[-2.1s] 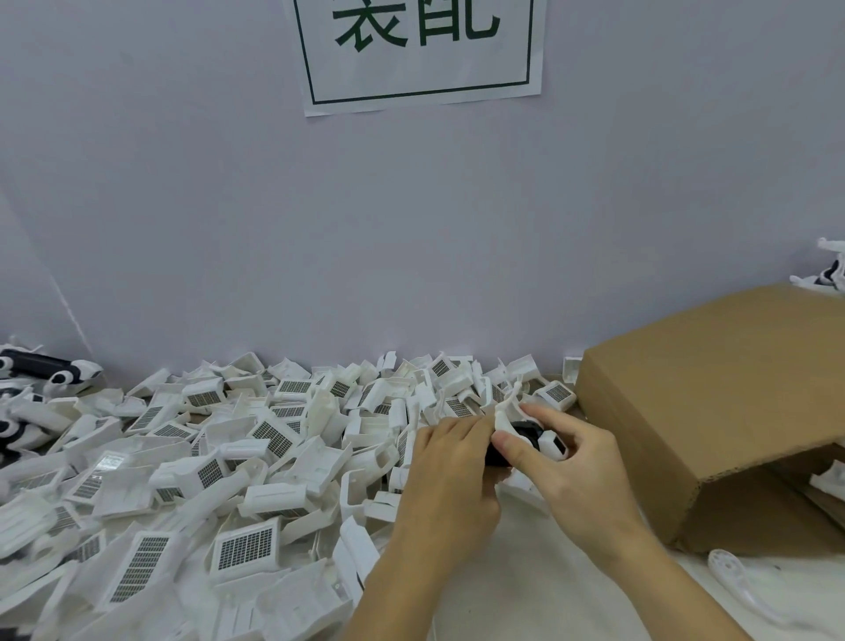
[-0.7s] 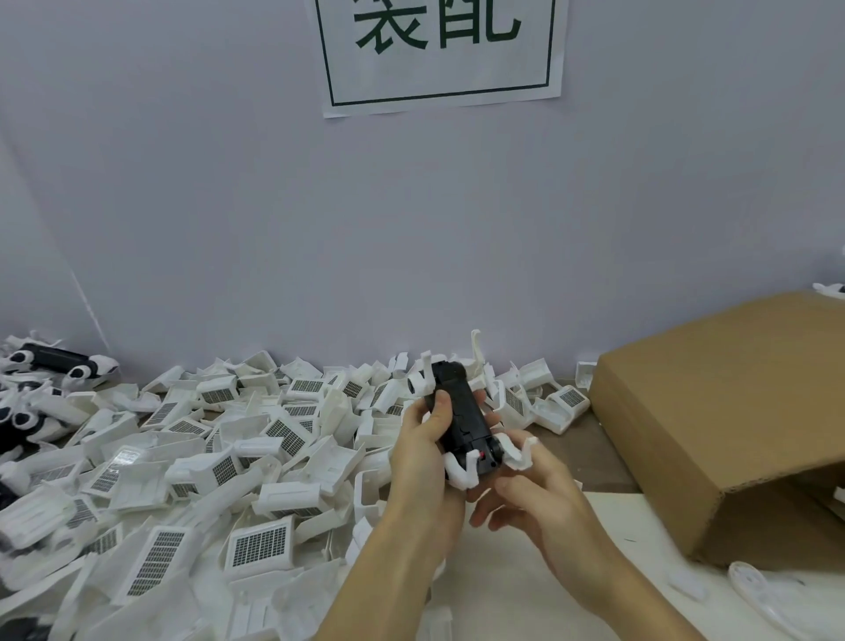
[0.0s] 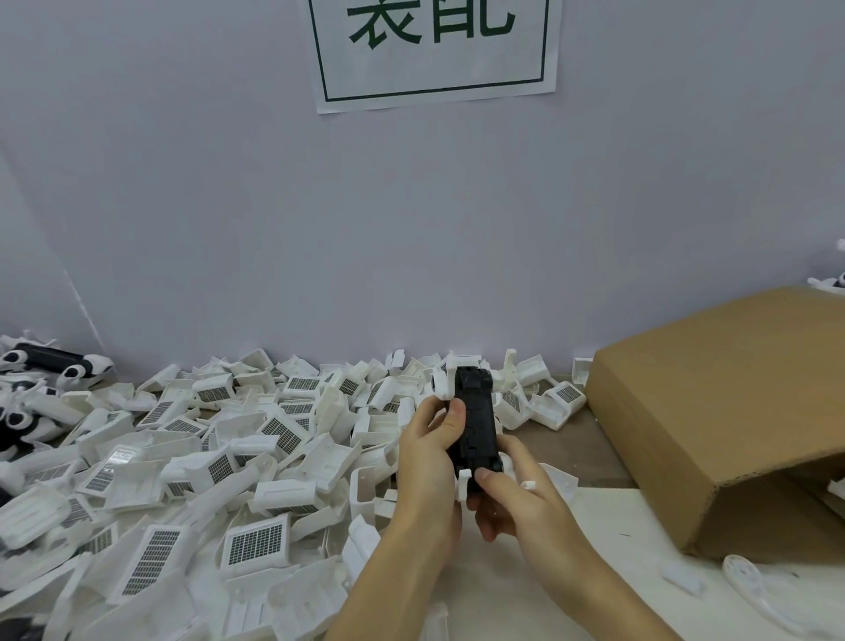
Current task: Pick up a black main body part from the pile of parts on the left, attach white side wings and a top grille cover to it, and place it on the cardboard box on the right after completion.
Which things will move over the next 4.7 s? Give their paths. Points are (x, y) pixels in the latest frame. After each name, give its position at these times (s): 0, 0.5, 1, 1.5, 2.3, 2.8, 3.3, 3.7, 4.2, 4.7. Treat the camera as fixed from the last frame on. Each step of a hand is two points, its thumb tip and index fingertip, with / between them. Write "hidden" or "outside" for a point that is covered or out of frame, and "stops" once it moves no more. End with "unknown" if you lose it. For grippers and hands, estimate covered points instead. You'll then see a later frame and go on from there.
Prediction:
black toy robot dog body with white legs: (474, 423) (473, 423) (477, 425) (476, 425) (447, 416) (456, 409) (463, 403) (491, 417) (513, 420) (508, 419)
white grille cover: (557, 484) (557, 484) (557, 484) (557, 484) (557, 484) (542, 484) (560, 453) (572, 448) (546, 421) (518, 416)
left hand: (462, 404)/(468, 419) (464, 403)/(473, 413) (465, 406)/(472, 413) (465, 403)/(471, 408) (427, 407)/(449, 399) (473, 385)/(478, 395) (460, 399)/(464, 391) (495, 404)/(483, 388) (507, 403)/(535, 381) (512, 401)/(529, 383)
right hand: (471, 468)/(458, 441) (471, 475)/(462, 447) (476, 468)/(463, 445) (479, 480)/(461, 439) (574, 462)/(543, 429) (530, 495)/(531, 476) (542, 454)/(570, 403) (552, 443)/(571, 387) (523, 416)/(541, 382) (517, 427)/(518, 384)

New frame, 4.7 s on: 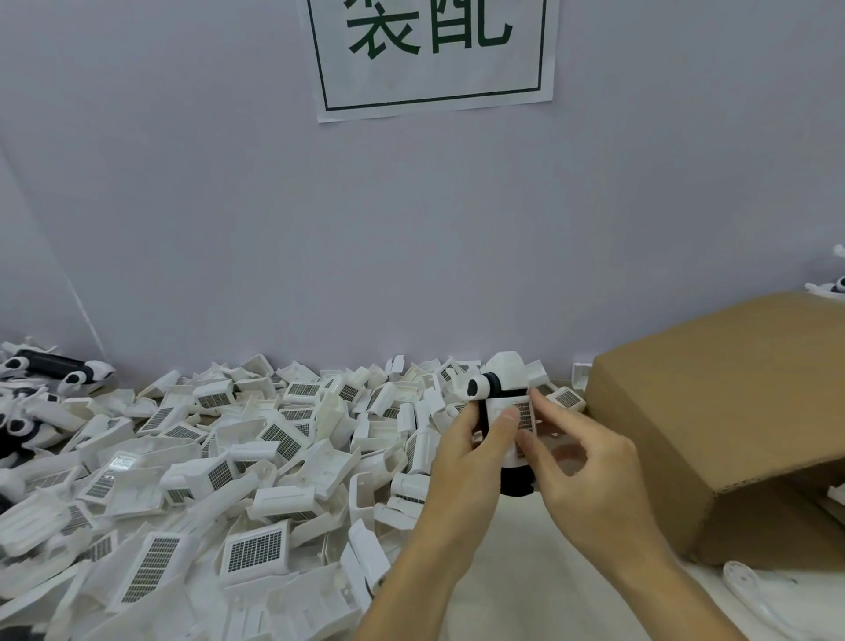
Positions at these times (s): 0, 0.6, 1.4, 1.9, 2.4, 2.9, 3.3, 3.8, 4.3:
black toy robot dog body with white legs: (507, 426) (520, 439) (517, 446) (508, 436) (506, 429) (502, 407) (555, 415) (507, 439) (487, 458)
white grille cover: (512, 426) (522, 443) (518, 447) (508, 434) (505, 424) (506, 399) (563, 396) hidden hidden
left hand: (511, 407)/(528, 389) (512, 401)/(533, 419) (504, 403)/(535, 431) (497, 425)/(515, 419) (498, 421)/(512, 413) (478, 395)/(503, 387) (444, 387)/(452, 364) (444, 389)/(463, 383) (454, 380)/(461, 387)
right hand: (516, 433)/(517, 391) (529, 402)/(488, 414) (525, 407)/(490, 427) (518, 422)/(493, 424) (516, 426)/(493, 415) (487, 448)/(516, 385) (589, 402)/(558, 411) (541, 431)/(506, 440) (494, 480)/(484, 443)

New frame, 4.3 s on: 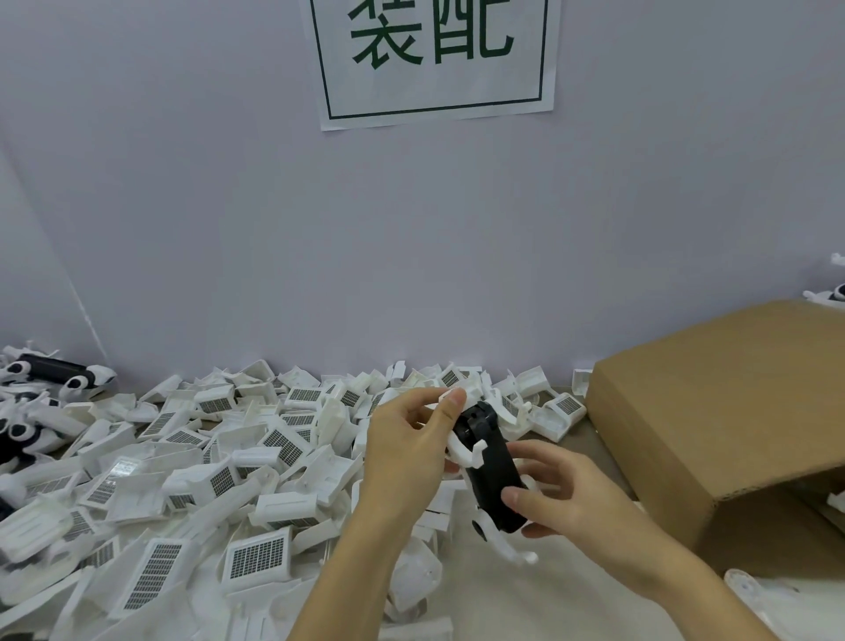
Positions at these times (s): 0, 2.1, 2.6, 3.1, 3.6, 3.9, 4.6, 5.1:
black toy robot dog body with white legs: hidden hidden hidden (49, 443) (134, 415) (104, 390) (433, 425) (489, 425)

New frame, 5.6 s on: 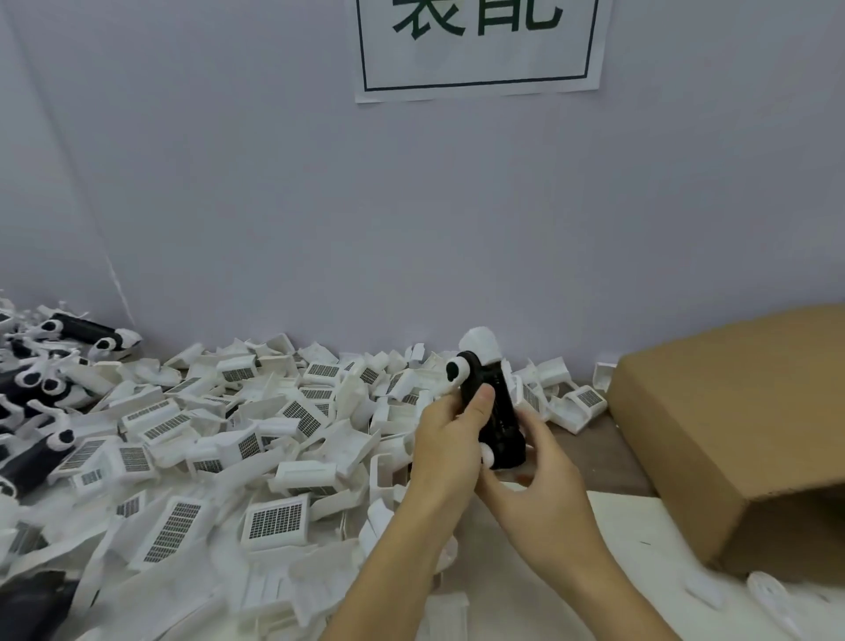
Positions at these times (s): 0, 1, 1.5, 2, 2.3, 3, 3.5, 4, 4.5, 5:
black toy robot dog body with white legs: (491, 403) (520, 410) (560, 435) (505, 378) (442, 391) (470, 401) (498, 408) stops
left hand: (486, 387)/(505, 396) (530, 438)/(537, 418) (558, 458)/(571, 437) (515, 393)/(519, 382) (426, 385)/(456, 382) (445, 374)/(475, 373) (478, 382)/(492, 376) stops
right hand: (463, 458)/(487, 402) (527, 459)/(509, 404) (533, 415)/(551, 406) (538, 416)/(560, 373) (557, 406)/(559, 390) (522, 467)/(501, 424) (493, 447)/(484, 430) (495, 463)/(482, 434) (492, 447)/(484, 426) (487, 459)/(482, 420)

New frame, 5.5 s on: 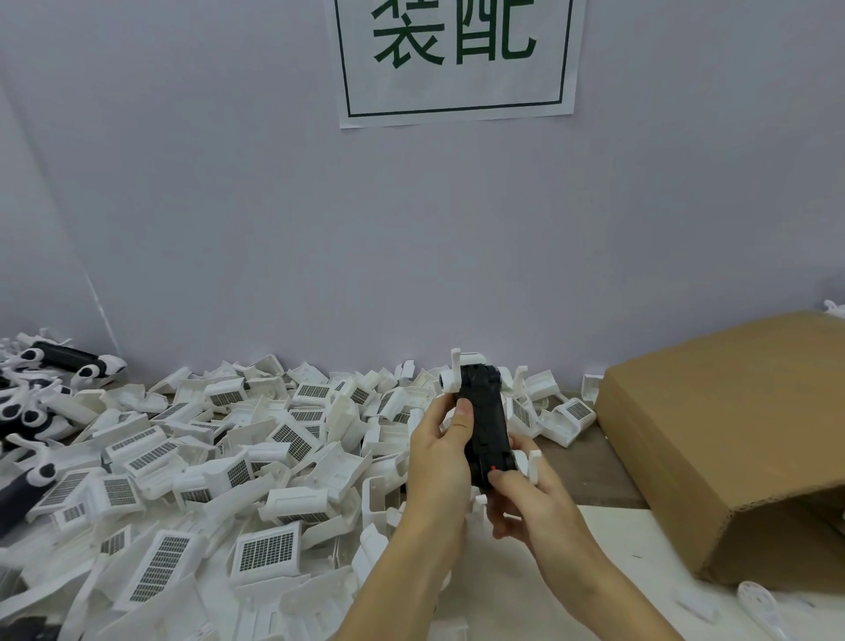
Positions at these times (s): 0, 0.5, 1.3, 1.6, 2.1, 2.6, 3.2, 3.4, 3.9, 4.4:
black toy robot dog body with white legs: (485, 424) (465, 428) (527, 430) (527, 429) (510, 416) (412, 395) (428, 398) (429, 399) (434, 403) (469, 407)
white grille cover: hidden hidden hidden hidden hidden (448, 502) (512, 491) (479, 521) (487, 510) (542, 439)
left hand: (463, 396)/(478, 388) (489, 401)/(484, 409) (502, 424)/(509, 408) (509, 419)/(507, 420) (485, 394)/(526, 417) (392, 382)/(426, 383) (404, 385)/(436, 382) (405, 386)/(435, 384) (412, 387)/(446, 393) (457, 394)/(478, 389)
right hand: (487, 473)/(479, 440) (525, 430)/(511, 412) (525, 432)/(507, 429) (526, 432)/(509, 411) (524, 418)/(500, 398) (470, 487)/(463, 461) (529, 444)/(519, 452) (521, 464)/(504, 466) (473, 519)/(463, 466) (538, 429)/(551, 419)

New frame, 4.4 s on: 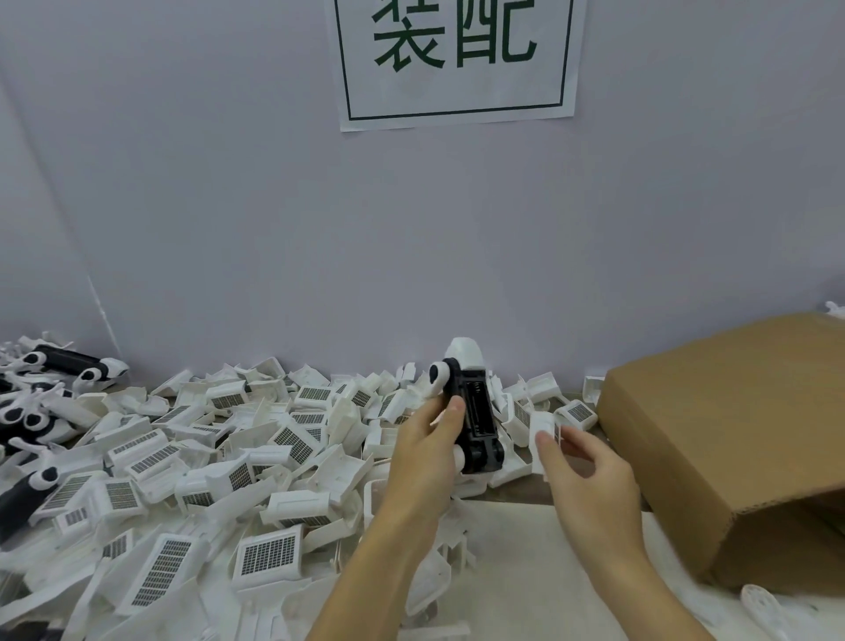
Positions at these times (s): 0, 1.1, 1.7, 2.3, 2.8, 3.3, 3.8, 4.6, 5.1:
black toy robot dog body with white legs: (470, 410) (507, 428) (500, 433) (512, 449) (507, 453) (508, 451) (506, 433) (498, 428) (496, 409)
white grille cover: (544, 441) (520, 433) (505, 435) (512, 456) (507, 458) (508, 455) (506, 434) (498, 423) (498, 404)
left hand: (458, 397)/(480, 392) (498, 416)/(527, 407) (505, 415)/(516, 411) (508, 430)/(529, 425) (493, 413)/(520, 453) (496, 411)/(516, 455) (501, 422)/(515, 412) (492, 432)/(502, 420) (507, 406)/(501, 390)
right hand: (540, 431)/(552, 421) (509, 429)/(529, 400) (495, 435)/(486, 419) (525, 422)/(495, 419) (523, 424)/(497, 429) (524, 421)/(496, 429) (519, 429)/(494, 422) (514, 432)/(490, 433) (485, 442)/(517, 407)

